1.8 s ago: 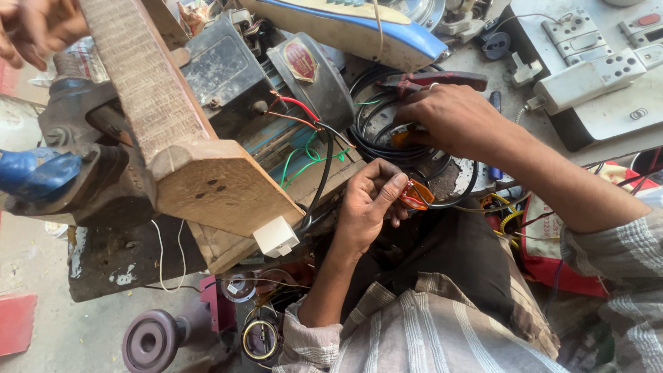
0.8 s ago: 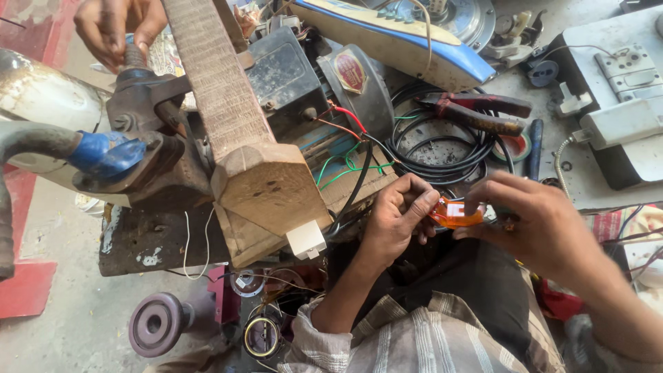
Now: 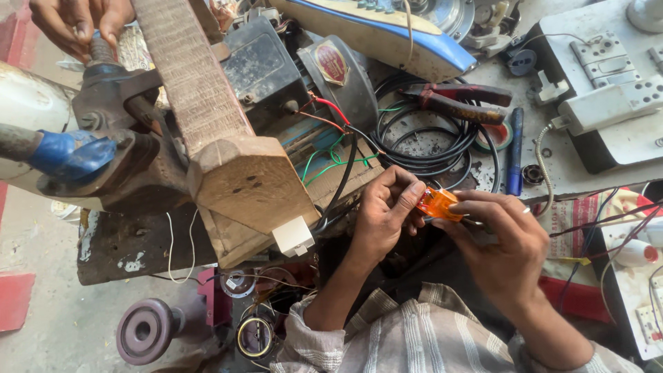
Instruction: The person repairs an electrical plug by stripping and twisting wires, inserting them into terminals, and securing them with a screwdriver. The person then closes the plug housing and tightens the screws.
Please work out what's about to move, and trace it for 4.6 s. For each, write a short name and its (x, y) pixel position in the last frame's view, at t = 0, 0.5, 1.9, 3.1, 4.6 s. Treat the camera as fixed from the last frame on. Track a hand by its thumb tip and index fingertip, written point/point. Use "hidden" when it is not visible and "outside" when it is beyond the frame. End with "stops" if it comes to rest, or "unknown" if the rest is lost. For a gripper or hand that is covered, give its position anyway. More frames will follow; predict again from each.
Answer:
green-handled screwdriver: (479, 223) hidden hidden hidden (476, 236)
left hand: (419, 185)/(419, 191) (423, 188)/(422, 196) (424, 191)/(423, 199) (425, 191)/(424, 198) (431, 196)/(427, 195)

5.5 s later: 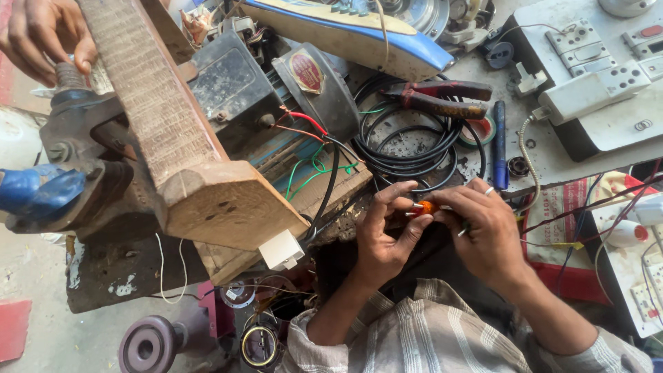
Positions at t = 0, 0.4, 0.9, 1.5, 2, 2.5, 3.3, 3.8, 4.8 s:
orange two-pin plug body on black cord: (423, 207) (421, 197) (414, 185) (406, 185) (403, 186) (402, 185) stops
orange plug cover: (427, 208) (425, 199) (417, 187) (409, 189) (405, 188) (404, 187) stops
green-handled screwdriver: (466, 226) (472, 214) (471, 202) (465, 187) (407, 140) (414, 137) (408, 142) stops
left hand: (430, 218)/(412, 183) (418, 209)/(415, 193) (414, 195)/(415, 183) (409, 197)/(407, 181) (405, 195)/(402, 181) (403, 194)/(402, 182) (402, 187)/(399, 177) stops
right hand: (441, 214)/(432, 198) (435, 204)/(432, 187) (426, 197)/(425, 177) (424, 186)/(425, 174) (412, 141)/(404, 134) (418, 141)/(411, 128) (420, 134)/(416, 136) (414, 132)/(410, 135) (408, 143)/(403, 138)

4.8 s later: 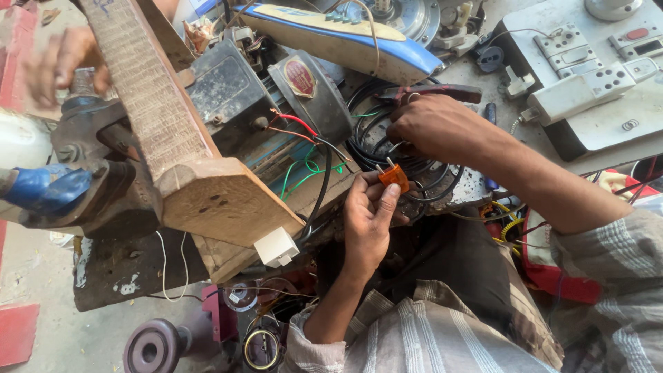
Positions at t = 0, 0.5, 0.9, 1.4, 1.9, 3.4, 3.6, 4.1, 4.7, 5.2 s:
orange two-pin plug body on black cord: (394, 178) (389, 176) (390, 177) (392, 181) (392, 174) (392, 182) (392, 184) (394, 189) stops
orange plug cover: (396, 180) (390, 178) (391, 179) (394, 183) (393, 176) (395, 185) (395, 187) (397, 192) stops
green-handled screwdriver: (401, 144) (414, 195) (418, 191) (423, 185) (429, 179) (410, 137) (417, 137) (447, 160) (447, 165) (464, 195)
left hand: (394, 184)/(392, 175) (396, 185)/(391, 177) (397, 185)/(392, 179) (395, 185)/(391, 178) (397, 185)/(392, 177) (397, 190)/(392, 176) (397, 191)/(392, 176) (396, 197)/(395, 178) stops
right hand: (404, 143)/(399, 138) (416, 197)/(404, 171) (413, 188)/(405, 175) (410, 182)/(397, 167) (403, 188)/(411, 169) (425, 131)/(426, 133) (415, 145)/(412, 133) (414, 186)/(419, 170) (415, 188)/(427, 167) (425, 196)/(432, 186)

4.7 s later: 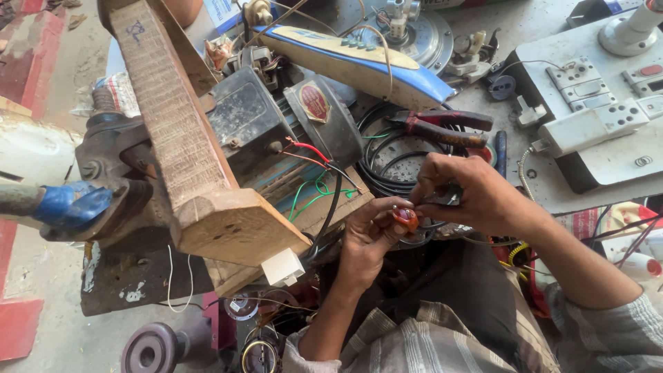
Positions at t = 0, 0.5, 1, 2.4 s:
orange two-pin plug body on black cord: (404, 218) (402, 215) (383, 233) (382, 232)
orange plug cover: (407, 221) (405, 218) (387, 236) (386, 234)
green-handled screwdriver: (454, 192) (469, 223) (485, 199) (418, 215)
left hand: (404, 226)/(407, 205) (403, 224)/(403, 205) (385, 240)/(386, 226) (382, 238)/(386, 225)
right hand: (421, 213)/(434, 193) (431, 221)/(438, 212) (478, 231)/(433, 211) (428, 226)/(411, 206)

